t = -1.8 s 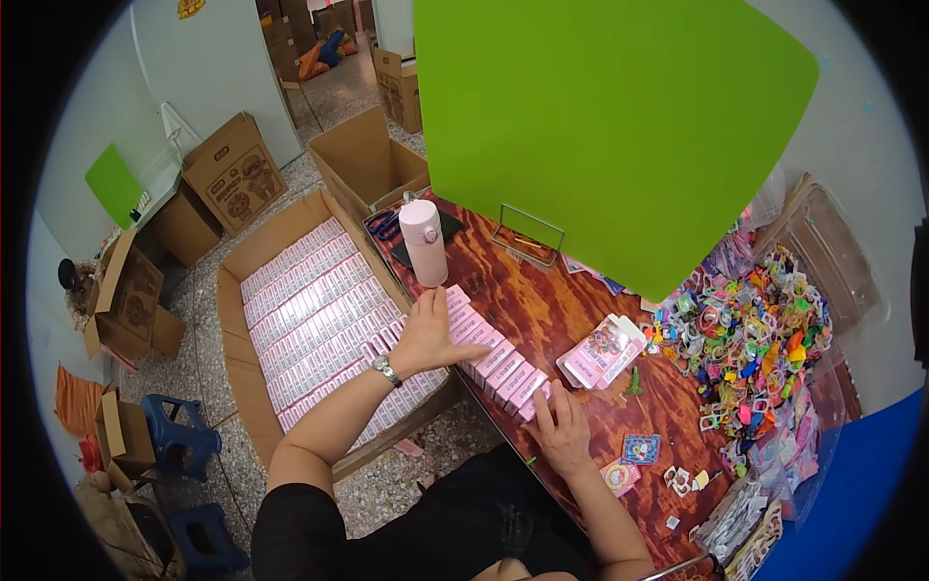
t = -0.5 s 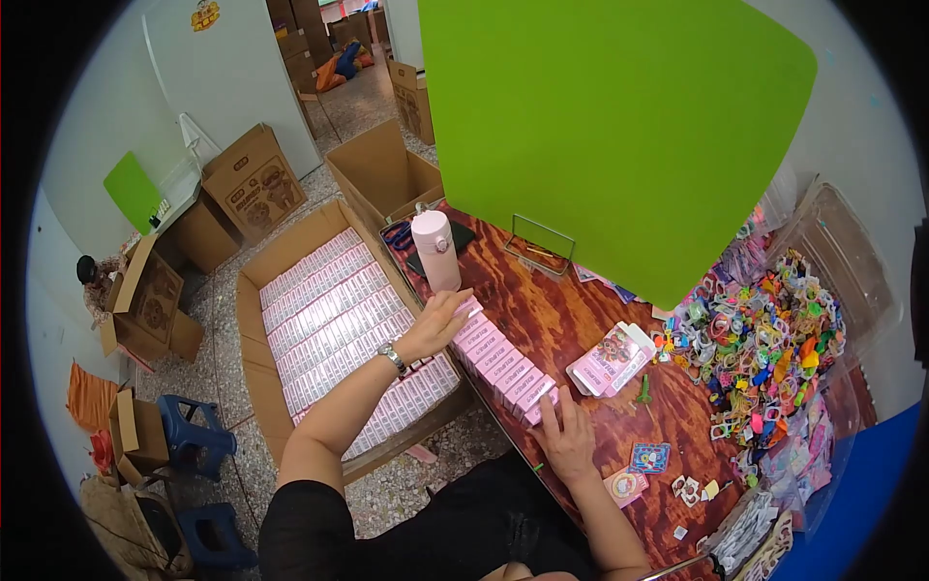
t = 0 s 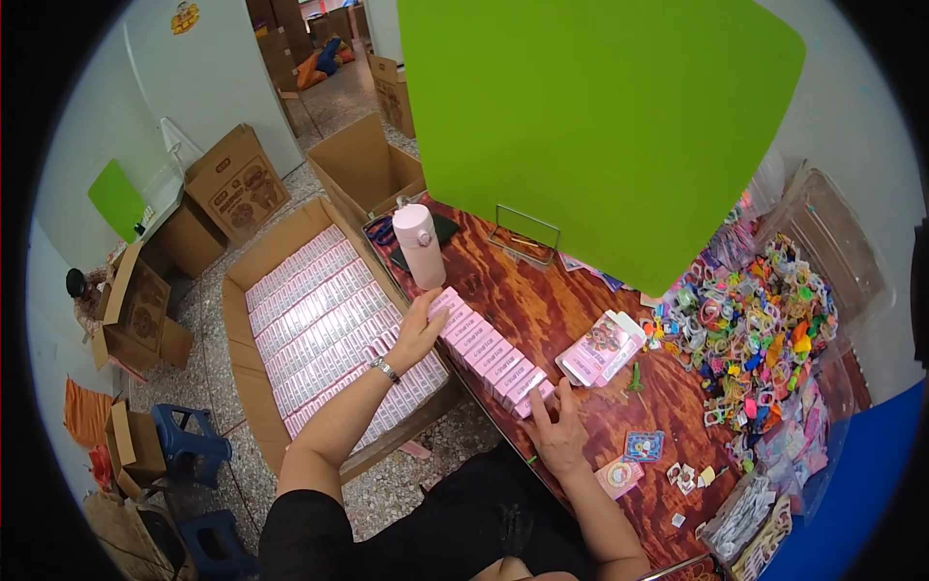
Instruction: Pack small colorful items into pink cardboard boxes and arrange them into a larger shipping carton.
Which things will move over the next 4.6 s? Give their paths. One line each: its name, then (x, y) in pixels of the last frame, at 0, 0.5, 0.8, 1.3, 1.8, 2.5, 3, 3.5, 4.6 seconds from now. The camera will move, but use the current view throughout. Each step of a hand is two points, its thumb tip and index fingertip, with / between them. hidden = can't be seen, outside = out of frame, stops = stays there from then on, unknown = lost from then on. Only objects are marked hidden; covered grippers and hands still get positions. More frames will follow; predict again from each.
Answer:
row of pink boxes: (491, 352) (491, 352) (488, 352) (358, 345) (320, 386) (345, 390) (343, 392) (357, 382) (367, 411)
left hand: (446, 313)/(440, 289) (446, 312)/(437, 299) (444, 319)/(444, 306) (306, 341)/(313, 335) (283, 392)/(284, 404) (323, 398)/(308, 405) (338, 405)/(303, 401) (343, 402)/(309, 389) (315, 389)/(278, 379)
right hand: (526, 423)/(535, 391) (530, 422)/(533, 391) (531, 426)/(540, 397) (437, 382)/(425, 338) (364, 368)/(360, 343) (394, 371)/(388, 346) (376, 384)/(363, 350) (379, 390)/(366, 356) (571, 378)/(580, 354)

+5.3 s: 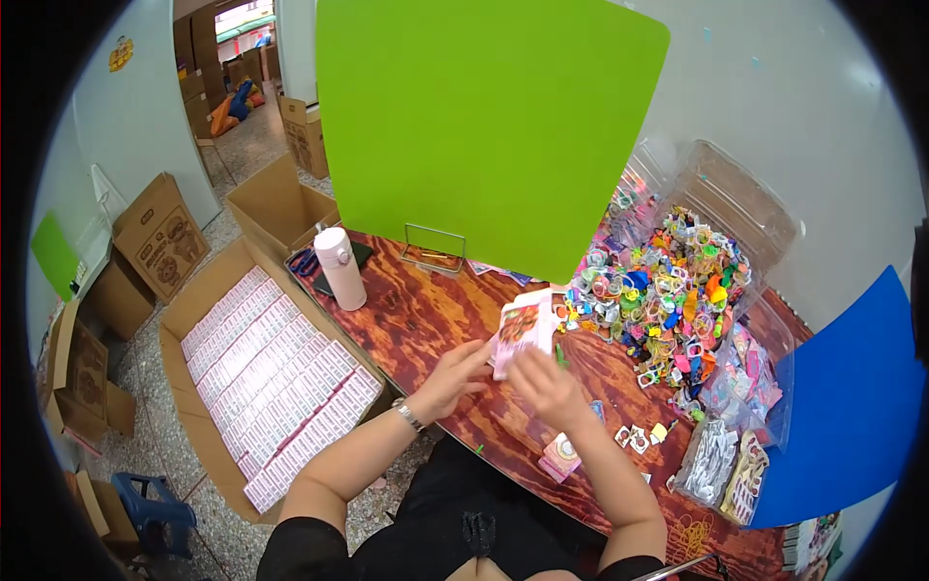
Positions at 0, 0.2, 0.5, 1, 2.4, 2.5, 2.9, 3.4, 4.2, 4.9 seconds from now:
pink cardboard box: (521, 334) (519, 361) (520, 381) (550, 421) (535, 435) (536, 435) (549, 428) (529, 434) (526, 420) (519, 417)
blue picture card: (597, 413) (597, 413) (597, 413) (597, 413) (597, 413) (597, 413) (597, 413) (590, 413) (560, 407) (564, 405)
left hand: (486, 348)/(487, 346) (536, 363)/(528, 343) (543, 397)/(522, 355) (546, 441)/(537, 390) (525, 453)/(530, 402) (525, 451)/(530, 402) (533, 467)/(524, 397) (535, 451)/(525, 402) (529, 444)/(511, 406) (523, 439)/(504, 402)
right hand: (525, 383)/(516, 363) (517, 429)/(508, 409) (514, 449)/(503, 431) (547, 436)/(554, 422) (551, 445)/(554, 431) (549, 447)/(553, 432) (571, 433)/(576, 419) (584, 423)/(610, 405) (570, 417)/(595, 412) (572, 407)/(592, 394)

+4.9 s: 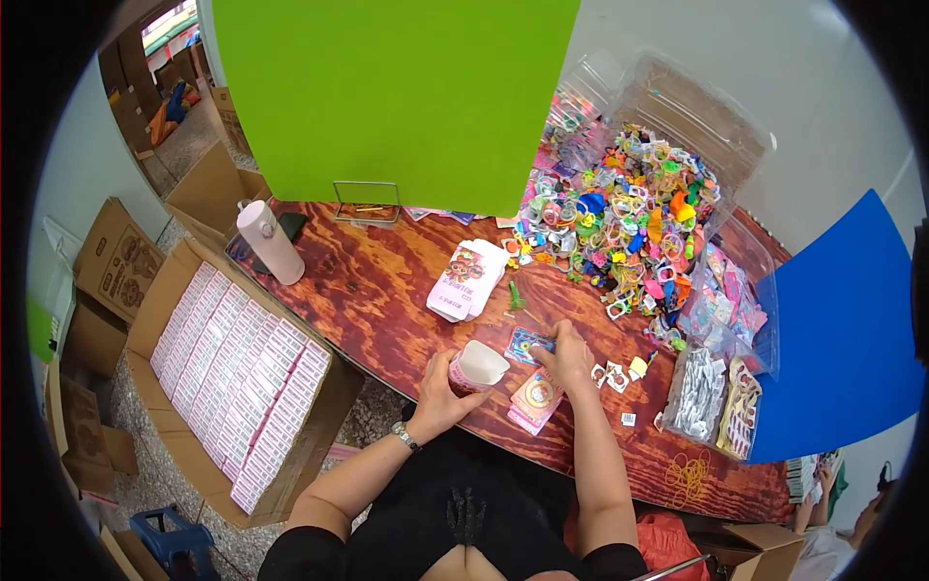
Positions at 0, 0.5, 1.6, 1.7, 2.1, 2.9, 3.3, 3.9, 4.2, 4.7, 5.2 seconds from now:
blue picture card: (528, 347) (500, 363) (485, 370) (487, 372) (487, 371) (482, 369) (484, 368) hidden hidden hidden hidden
green plastic toy: hidden hidden hidden hidden (562, 307) (564, 303) (581, 292) (511, 347) hidden hidden hidden
white plastic ring toy: hidden hidden (619, 306) (610, 305) (576, 300) (552, 328) stops
left hand: (487, 391)/(460, 354) (489, 389)/(463, 357) (486, 391)/(471, 354) (489, 394)/(472, 356) (492, 398)/(472, 356) (488, 398)/(466, 354) (488, 397)/(466, 352) (492, 384)/(469, 343) stops
right hand: (538, 348)/(557, 332) (532, 360)/(529, 347) (570, 329)/(575, 313) (604, 309)/(614, 294) (547, 333)/(552, 313) (571, 314)/(579, 292) (591, 289)/(590, 285) (520, 336)/(515, 334) (499, 357)/(494, 339) (633, 368)/(636, 363) (640, 381)/(638, 372)

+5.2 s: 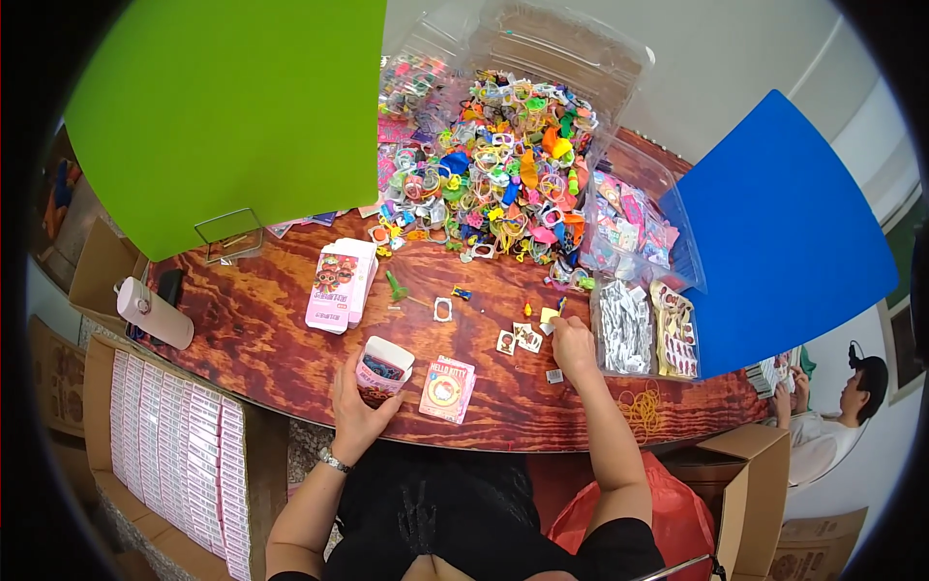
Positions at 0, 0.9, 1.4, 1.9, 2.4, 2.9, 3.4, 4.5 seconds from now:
pink cardboard box: (382, 372) (385, 373) (384, 372) (396, 372) (400, 375) (408, 375) (402, 377) (404, 389)
small square picture card: (549, 317) (548, 327) (547, 324) (548, 325) (550, 329) (490, 350) (405, 378) (399, 390)
left hand: (399, 395)/(361, 349) (400, 396)/(361, 350) (400, 397)/(362, 350) (411, 399)/(373, 351) (415, 399)/(377, 352) (419, 394)/(393, 348) (417, 397)/(378, 351) (424, 413)/(380, 373)
right hand: (556, 332)/(552, 323) (557, 314)/(552, 308) (548, 332)/(552, 312) (546, 334)/(555, 318) (545, 333)/(557, 324) (427, 371)/(422, 358) (431, 375)/(420, 358) (421, 402)/(415, 388)

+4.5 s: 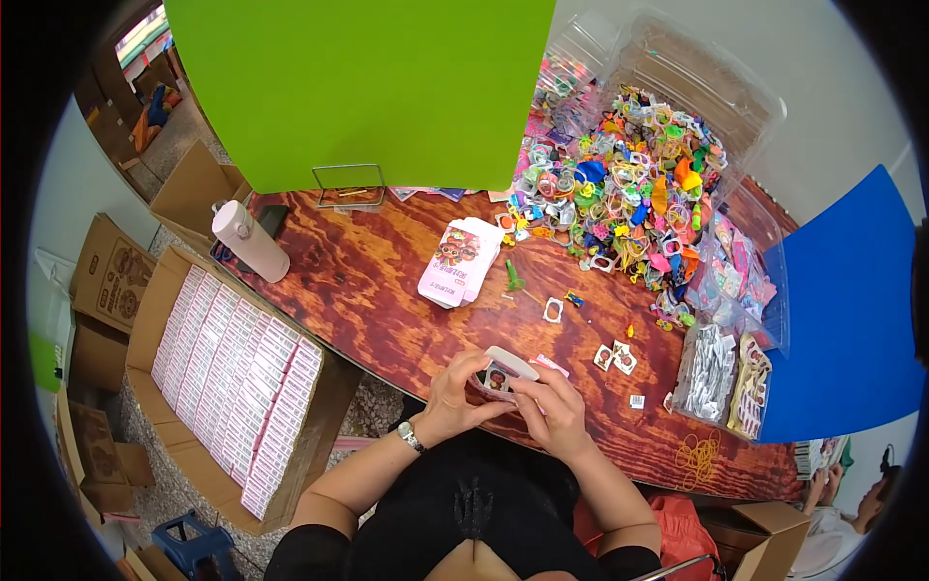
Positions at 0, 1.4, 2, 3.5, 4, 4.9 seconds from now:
pink cardboard box: (502, 378) (493, 377) (487, 374) (477, 382) (475, 385) (315, 279)
left hand: (509, 405)/(485, 356) (503, 397)/(484, 337) (501, 392)/(465, 327) (492, 407)/(458, 338) (496, 403)/(453, 342) (325, 296)/(312, 274)
right hand: (515, 394)/(515, 379) (513, 379)/(511, 365) (509, 384)/(510, 354) (493, 390)/(488, 350) (484, 385)/(481, 346) (468, 351)/(475, 302)

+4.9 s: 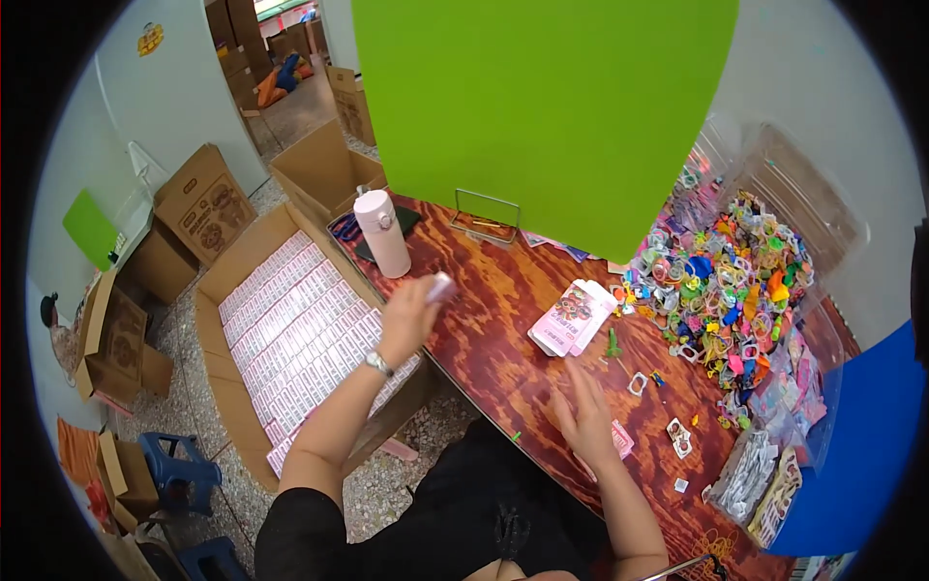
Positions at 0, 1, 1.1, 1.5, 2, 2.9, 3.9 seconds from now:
pink cardboard box: (437, 289) (404, 272) stops
pink cardboard box: (572, 317) (566, 318) (561, 325) (545, 352) (556, 378) (554, 395) (551, 407)
left hand: (438, 307)/(433, 283) (463, 303)/(457, 286) (497, 332)/(493, 317) (557, 383)/(541, 348) (559, 405)/(541, 355) (553, 416)/(552, 359) (549, 420)/(554, 367)
right hand: (555, 397)/(577, 355) (566, 361)/(561, 340) (563, 369)/(558, 345) (535, 429)/(526, 414) (562, 396)/(570, 382) (569, 401)/(570, 386) (566, 409)/(573, 386)

